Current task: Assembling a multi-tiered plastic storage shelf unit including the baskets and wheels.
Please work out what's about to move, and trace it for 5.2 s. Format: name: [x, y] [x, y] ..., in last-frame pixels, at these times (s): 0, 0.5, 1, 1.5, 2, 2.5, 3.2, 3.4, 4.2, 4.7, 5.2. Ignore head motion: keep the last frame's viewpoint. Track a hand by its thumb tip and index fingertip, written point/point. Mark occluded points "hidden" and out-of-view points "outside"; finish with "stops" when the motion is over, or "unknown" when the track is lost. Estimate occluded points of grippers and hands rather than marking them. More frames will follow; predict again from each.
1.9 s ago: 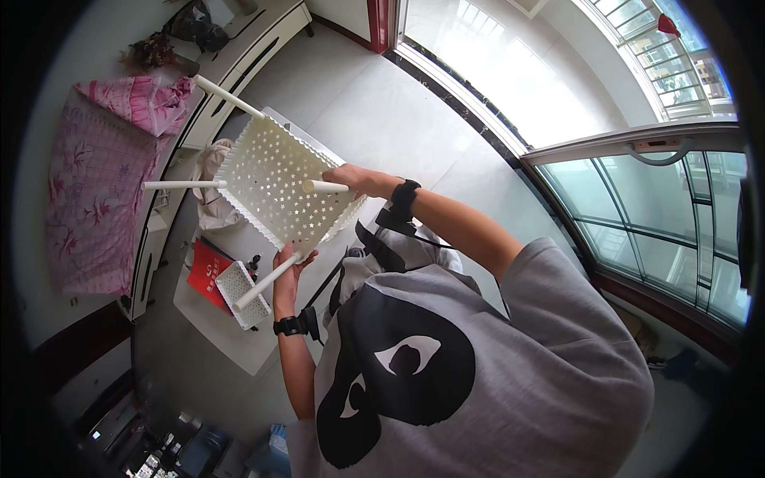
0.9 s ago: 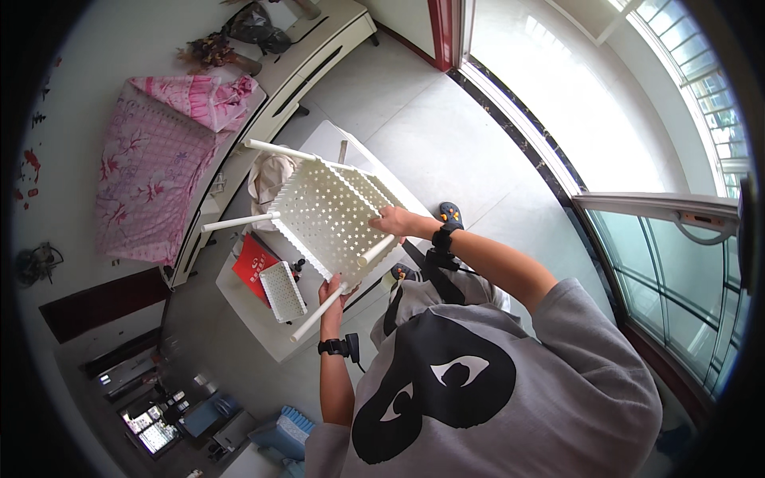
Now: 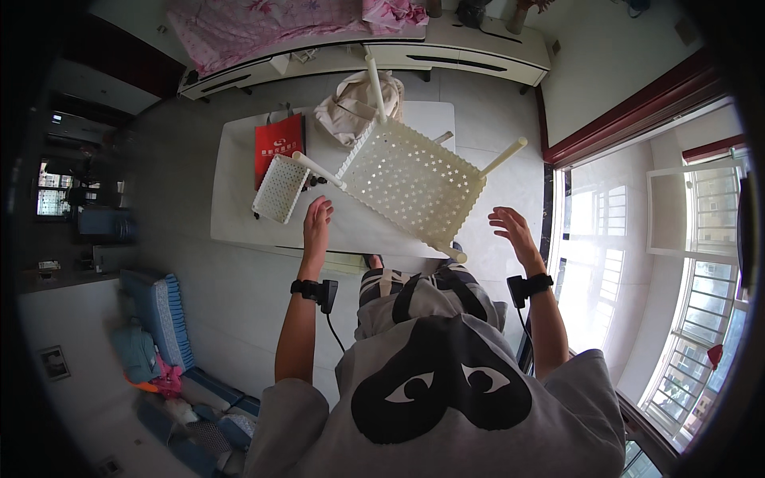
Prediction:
cream plastic tiered shelf unit with poles: [410, 183] [413, 186] [397, 179] [392, 184] [394, 180] [389, 187] [394, 182] [391, 190] [393, 196] [389, 202] [388, 203]
left hand: [324, 206]/[324, 199] [363, 198]/[361, 187] [365, 201]/[366, 198] [361, 201]/[364, 195] [360, 199]/[365, 192] [360, 213]/[362, 207] [360, 214]/[365, 209] [362, 226]/[365, 223] [356, 174]/[360, 158] [355, 181]/[364, 172] [360, 177]/[366, 172]
right hand: [504, 212]/[494, 210] [398, 288]/[398, 276] [354, 196]/[355, 188] [352, 197]/[354, 189] [349, 196]/[347, 188] [348, 208]/[347, 200] [360, 214]/[364, 209] [348, 223]/[352, 217] [366, 247]/[358, 236] [348, 173]/[350, 161] [352, 168]/[354, 160]

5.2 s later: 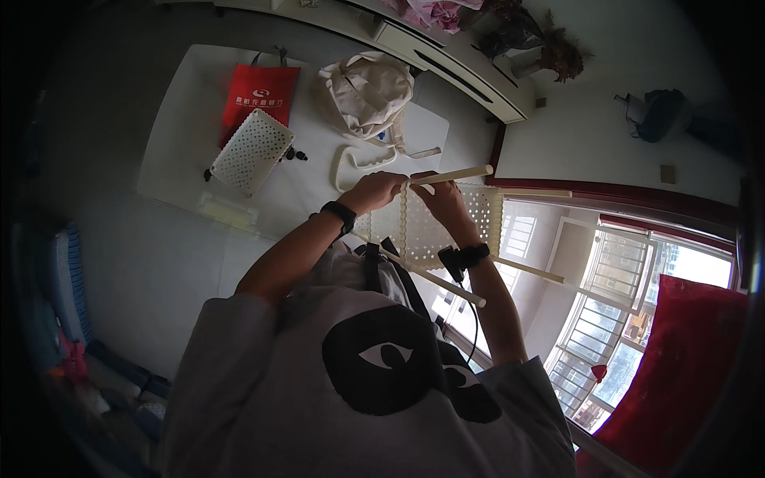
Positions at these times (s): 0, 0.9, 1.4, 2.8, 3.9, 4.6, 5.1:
cream star-perforated plastic basket: [252, 153] [252, 155] [256, 150] [554, 261] [504, 212] [490, 220] [487, 214]
left hand: [403, 190]/[408, 185] [260, 214]/[256, 208] [259, 205]/[258, 200] [473, 328]/[507, 323] [435, 294]/[441, 255] [432, 308]/[430, 268] [422, 307]/[430, 273]
right hand: [417, 187]/[418, 178] [448, 257]/[450, 244] [446, 279]/[449, 263] [579, 299]/[574, 268] [559, 275]/[553, 251] [569, 253]/[542, 232] [563, 251]/[531, 239]

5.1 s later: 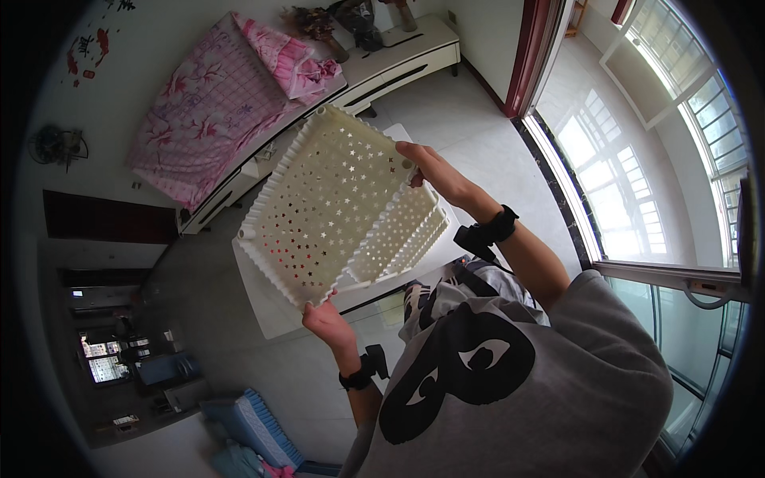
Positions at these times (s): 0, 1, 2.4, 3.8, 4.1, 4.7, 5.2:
cream star-perforated plastic basket: [325, 204] [325, 205] [324, 207] [329, 204] [329, 207] [323, 205] [297, 209]
left hand: [302, 305]/[306, 279] [301, 299]/[314, 279] [299, 297]/[304, 273] [291, 292]/[307, 272] [293, 295]/[313, 277] [289, 299]/[269, 279] [232, 330]/[234, 285]
right hand: [400, 146]/[390, 169] [401, 137]/[401, 172] [394, 140]/[403, 172] [398, 132]/[404, 163] [395, 131]/[416, 167] [398, 136]/[392, 161] [395, 104]/[370, 88]

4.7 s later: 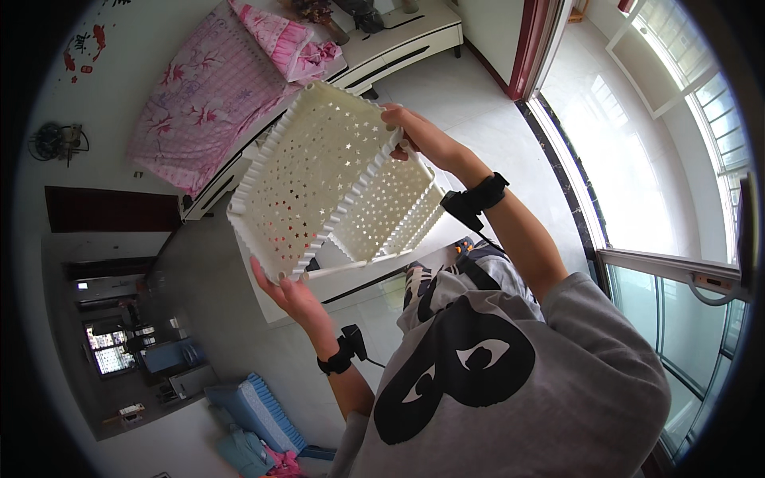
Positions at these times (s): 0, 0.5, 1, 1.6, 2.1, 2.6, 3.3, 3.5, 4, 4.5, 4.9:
cream star-perforated plastic basket: [313, 179] [279, 180] [279, 170] [313, 179] [321, 184] [317, 184] [319, 180] [310, 185] [316, 184] stops
left hand: [278, 277]/[261, 256] [215, 306]/[221, 261] [208, 282]/[225, 247] [261, 286]/[255, 254] [289, 282]/[271, 263] [287, 288]/[273, 263] [280, 282]/[271, 261] [276, 282]/[268, 263] [278, 277]/[274, 256] stops
right hand: [392, 108]/[385, 134] [379, 68]/[357, 56] [372, 57]/[374, 81] [400, 83]/[373, 83] [402, 119]/[380, 108] [406, 116]/[381, 109] [397, 125]/[380, 113] [384, 124]/[374, 143] [389, 119]/[372, 148] [384, 123]/[376, 151] [383, 121]/[380, 149]

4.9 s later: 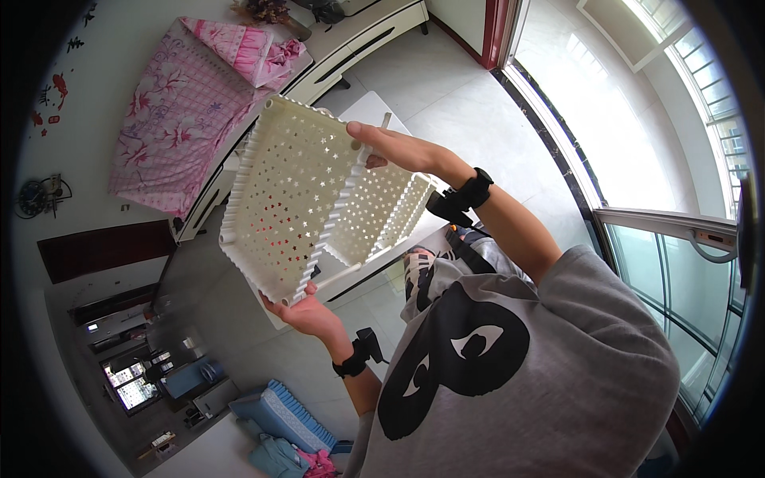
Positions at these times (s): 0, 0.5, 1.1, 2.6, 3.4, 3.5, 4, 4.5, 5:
left hand: [272, 299]/[262, 277] [271, 297]/[264, 278] [274, 299]/[261, 280] [276, 304]/[268, 285] [289, 282]/[297, 258] [292, 283]/[313, 257] [287, 282]/[308, 261] [284, 286]/[305, 261] [284, 285]/[311, 268]
right hand: [347, 126]/[351, 150] [356, 122]/[368, 161] [356, 120]/[357, 157] [364, 134]/[361, 154] [372, 96]/[356, 123] [374, 95]/[357, 123] [366, 102]/[353, 131] [372, 99]/[357, 139] [365, 104]/[363, 141]

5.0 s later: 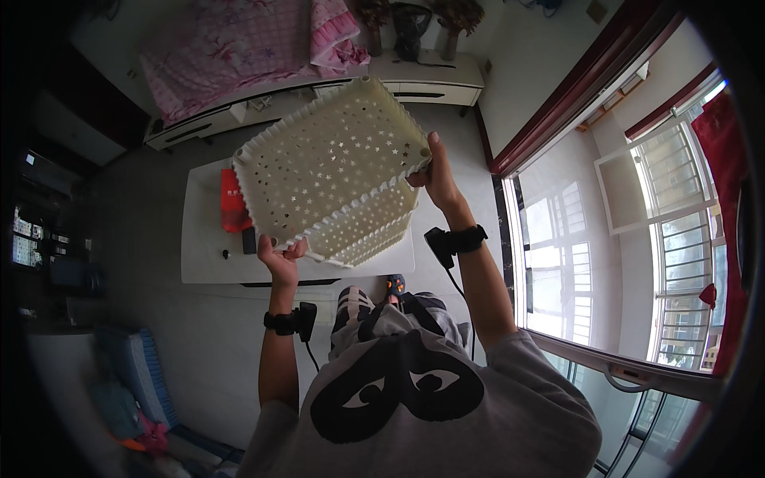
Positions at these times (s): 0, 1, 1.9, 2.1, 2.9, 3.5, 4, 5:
cream plastic tiered shelf unit with poles: [359, 220] [355, 220] [354, 216] [357, 213] [357, 221] [354, 216] [360, 223] [358, 247]
cream star-perforated plastic basket: [331, 161] [327, 162] [331, 156] [334, 155] [333, 162] [328, 159] [333, 163] [352, 198]
left hand: [259, 230]/[290, 231] [273, 223]/[301, 226] [284, 223]/[306, 233] [283, 225]/[307, 239] [279, 226]/[304, 240] [276, 228]/[304, 238] [306, 239]/[334, 239] [297, 244]/[320, 250]
right hand: [432, 132]/[407, 157] [427, 127]/[405, 138] [415, 118]/[423, 125] [414, 126]/[430, 135] [410, 121]/[420, 134] [408, 121]/[420, 137] [406, 124]/[418, 123] [327, 292]/[308, 238]

